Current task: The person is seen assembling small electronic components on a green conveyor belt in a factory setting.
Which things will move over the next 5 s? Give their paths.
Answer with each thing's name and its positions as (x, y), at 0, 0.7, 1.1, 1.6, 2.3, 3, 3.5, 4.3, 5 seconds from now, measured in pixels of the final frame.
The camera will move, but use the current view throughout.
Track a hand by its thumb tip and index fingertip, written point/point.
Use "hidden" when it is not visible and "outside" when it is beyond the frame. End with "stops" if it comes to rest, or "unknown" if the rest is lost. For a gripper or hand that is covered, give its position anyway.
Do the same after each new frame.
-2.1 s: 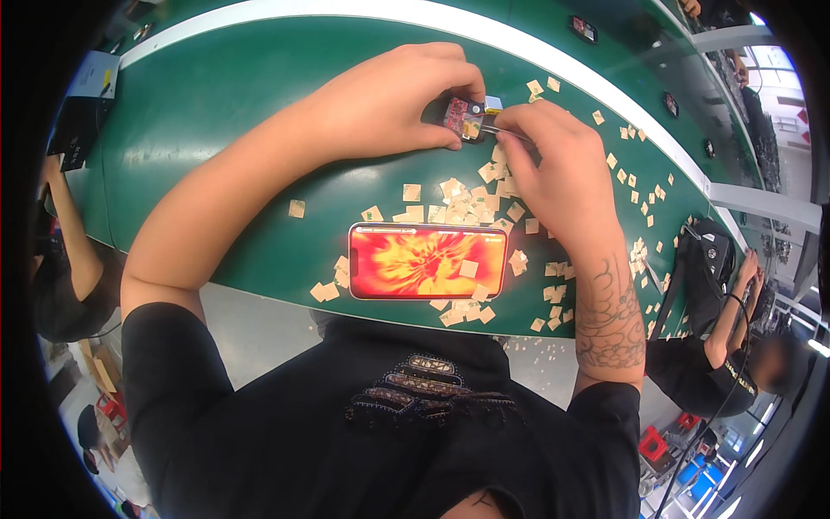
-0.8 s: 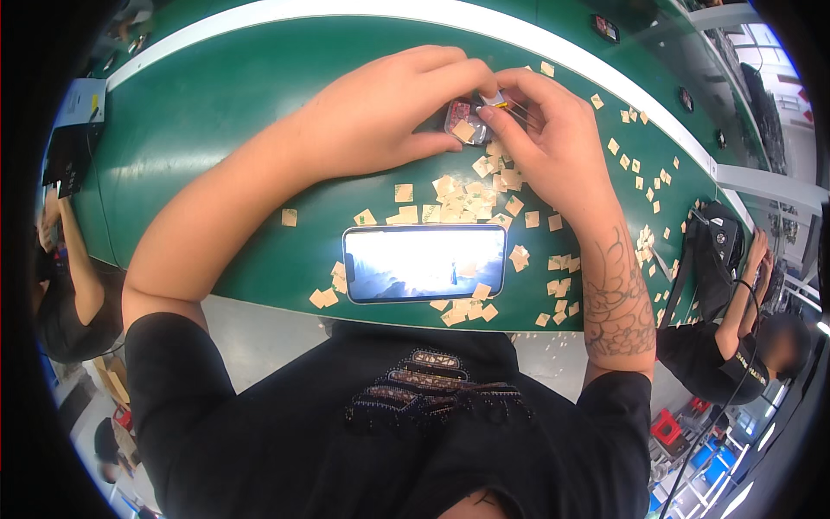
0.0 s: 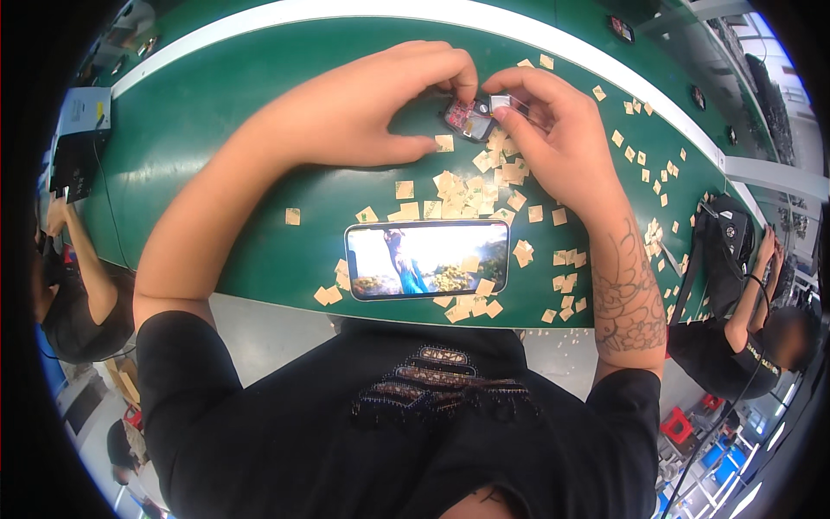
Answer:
small black device with red circuit board and battery: (469, 121) (471, 125) (475, 119) (480, 122) (468, 122) (463, 122) (464, 120) (483, 112) (492, 100)
metal tweezers: (529, 113) (542, 127) (544, 121) (554, 124) (519, 119) (516, 123) (521, 128) (551, 114) (550, 108)
right hand: (497, 111)/(493, 90) (505, 128)/(502, 112) (514, 130)/(502, 112) (522, 127)/(513, 108) (496, 124)/(492, 101) (490, 124)/(488, 107) (487, 127)/(493, 119) (497, 110)/(500, 96) (501, 103)/(503, 90)

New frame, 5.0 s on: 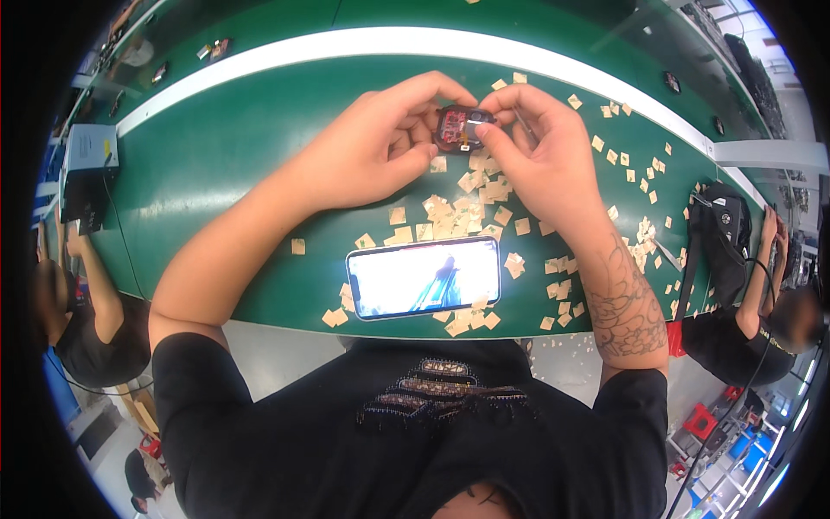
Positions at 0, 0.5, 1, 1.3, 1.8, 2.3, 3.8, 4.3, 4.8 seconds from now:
small black device with red circuit board and battery: (463, 128) (655, 141) outside outside stops
small black device with red circuit board and battery: hidden hidden hidden hidden (276, 28) (435, 136) (444, 149) (453, 145) (452, 147)
metal tweezers: (525, 126) hidden hidden hidden hidden (490, 113) (489, 121) (514, 132) (485, 133)
left hand: (429, 150)/(463, 115) (407, 100)/(415, 89) (352, 13)/outside (277, 33)/(282, 11) (302, 27)/(295, 9) (421, 155)/(462, 66) (416, 162)/(440, 136) (421, 162)/(441, 146) (424, 164)/(441, 147)
right hand: (479, 127)/(480, 115) (454, 123)/(471, 108) (483, 114)/(477, 98) (488, 115)/(479, 106) (505, 98)/(493, 87) (503, 120)/(490, 105) (466, 132)/(465, 115) (493, 148)/(478, 123) (470, 145)/(459, 125)

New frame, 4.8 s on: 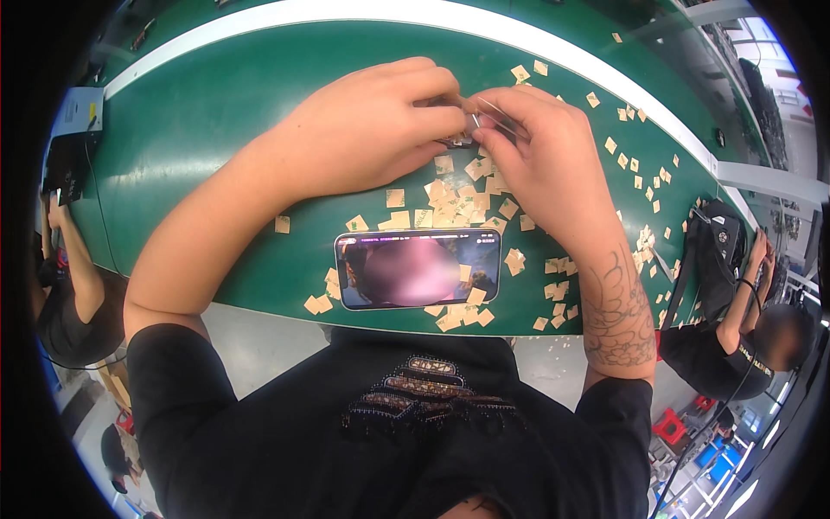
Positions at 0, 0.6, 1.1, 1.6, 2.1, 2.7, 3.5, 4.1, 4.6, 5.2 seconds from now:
metal tweezers: (501, 118) (500, 121) (549, 110) (541, 111) (534, 112) (533, 100) (532, 84) (466, 125) (476, 126) (521, 105)
small tan square of backing paper: hidden hidden hidden hidden hidden hidden hidden hidden (461, 126) (505, 105)
left hand: (429, 143)/(451, 126) (432, 148)/(459, 110) (432, 153)/(453, 134) (435, 144)/(478, 109) (454, 123)/(470, 92) outside outside (445, 127)/(472, 83) (447, 137)/(464, 92) (440, 134)/(460, 87)
right hand: (482, 129)/(474, 106) (478, 136)/(475, 114) (511, 102)/(508, 94) (528, 84)/(527, 85) (482, 118)/(481, 105) (521, 90)/(518, 84) (533, 77)/(521, 64) (475, 132)/(459, 118) (501, 137)/(484, 117) (522, 112)/(516, 104)

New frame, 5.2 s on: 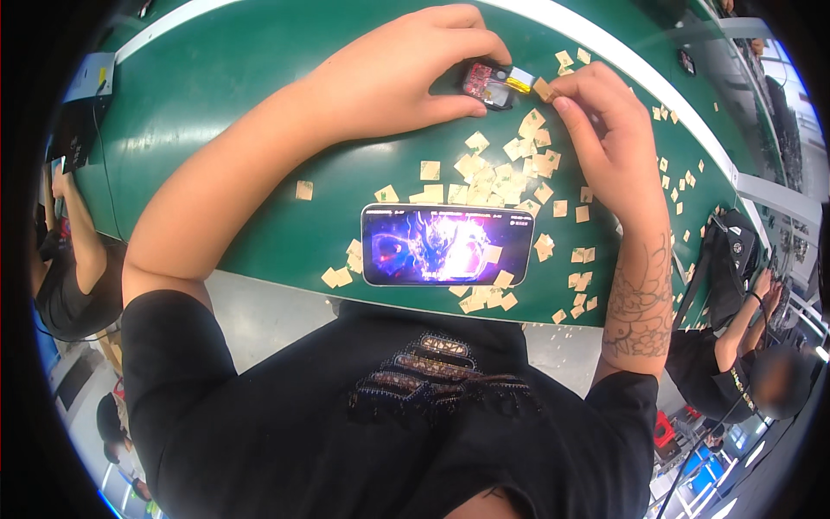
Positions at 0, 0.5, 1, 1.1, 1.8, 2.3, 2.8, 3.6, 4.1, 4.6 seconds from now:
small black device with red circuit board and battery: (489, 86) (494, 93) (495, 110) (495, 108) (497, 110) (492, 107) (493, 110) (502, 66) outside outside
small black device with red circuit board and battery: (668, 27) (668, 27) (668, 27) (668, 27) (668, 27) (668, 27) (668, 27) (668, 27) (668, 27) outside
metal tweezers: (560, 91) (562, 92) (559, 101) (561, 102) (542, 112) (552, 118) (544, 116) (576, 100) hidden hidden
left hand: (476, 110)/(502, 65) (474, 113)/(501, 74) (468, 120)/(486, 100) (468, 118)/(488, 100) (467, 119)/(487, 102) (468, 124)/(494, 87) (476, 131)/(504, 91) (505, 76)/(513, 49) outside (460, 17)/outside
right hand: (560, 98)/(555, 90) (524, 90)/(528, 68) (531, 109)/(526, 91) (535, 112)/(529, 92) (520, 110)/(520, 94) (514, 117)/(517, 99) (515, 111)/(517, 93) (533, 80)/(538, 63) (580, 88)/(569, 74) (563, 78)/(549, 54)

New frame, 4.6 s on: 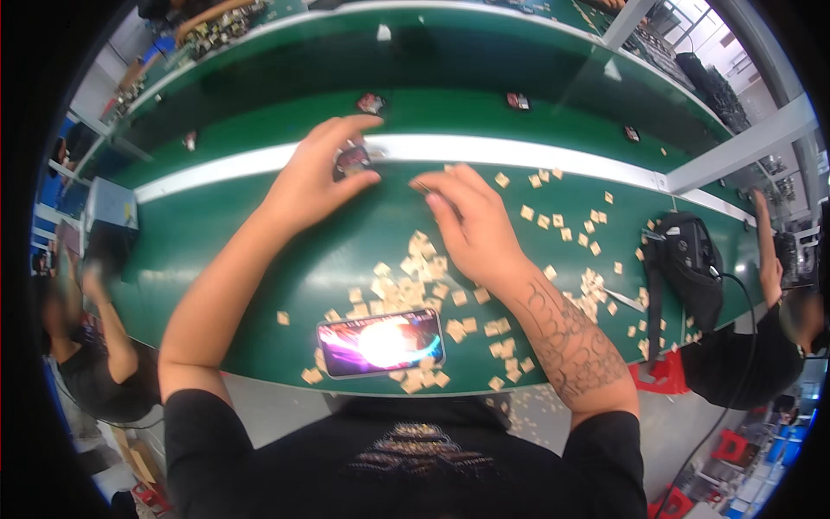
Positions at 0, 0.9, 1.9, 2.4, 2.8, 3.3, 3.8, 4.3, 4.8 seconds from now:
small black device with red circuit board and battery: (351, 160) (414, 237) (411, 240) (416, 247) (414, 244) (417, 246) (414, 235) stops
metal tweezers: hidden (433, 237) (460, 209) (443, 203) (450, 210) (451, 219) (462, 208) (434, 212) (443, 214)
small tan square of backing paper: hidden (422, 247) (445, 205) hidden hidden hidden hidden hidden hidden
left hand: (366, 174)/(378, 122) (402, 256)/(408, 219) (399, 258)/(409, 213) (398, 264)/(408, 225) (394, 258)/(400, 241) (395, 260)/(401, 246) (390, 249)/(400, 235) (392, 249)/(399, 234) (394, 247)/(399, 224)
right hand: (435, 197)/(419, 184) (446, 238)/(445, 230) (435, 219)/(437, 204) (430, 221)/(426, 208) (442, 228)/(424, 217) (425, 235)/(429, 226) (438, 229)/(429, 212) (426, 232)/(421, 213) (420, 234)/(419, 215)

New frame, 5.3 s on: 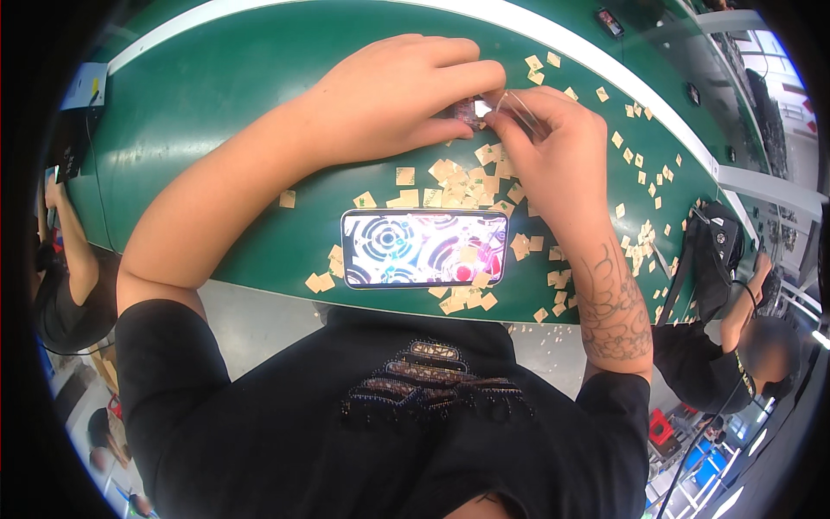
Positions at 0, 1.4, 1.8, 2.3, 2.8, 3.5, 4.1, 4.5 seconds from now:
small black device with red circuit board and battery: (473, 112) (497, 105) (492, 92) outside outside outside outside hidden
small black device with red circuit board and battery: hidden hidden hidden hidden outside (451, 53) (460, 103) (462, 107)
metal tweezers: (523, 113) (558, 105) (554, 104) (538, 72) hidden hidden (488, 119) (498, 103)
left hand: (457, 126)/(479, 92) (498, 83)/(520, 54) (468, 95)/(479, 76) outside outside (462, 86)/(468, 41) (449, 133)/(467, 88) (451, 134)/(464, 90)
right hand: (498, 114)/(495, 101) (507, 107)/(508, 93) (498, 99)/(502, 86) (527, 80)/(526, 70) (528, 75)/(519, 69) (527, 81)/(513, 68) (508, 135)/(495, 114) (505, 109)/(500, 99)

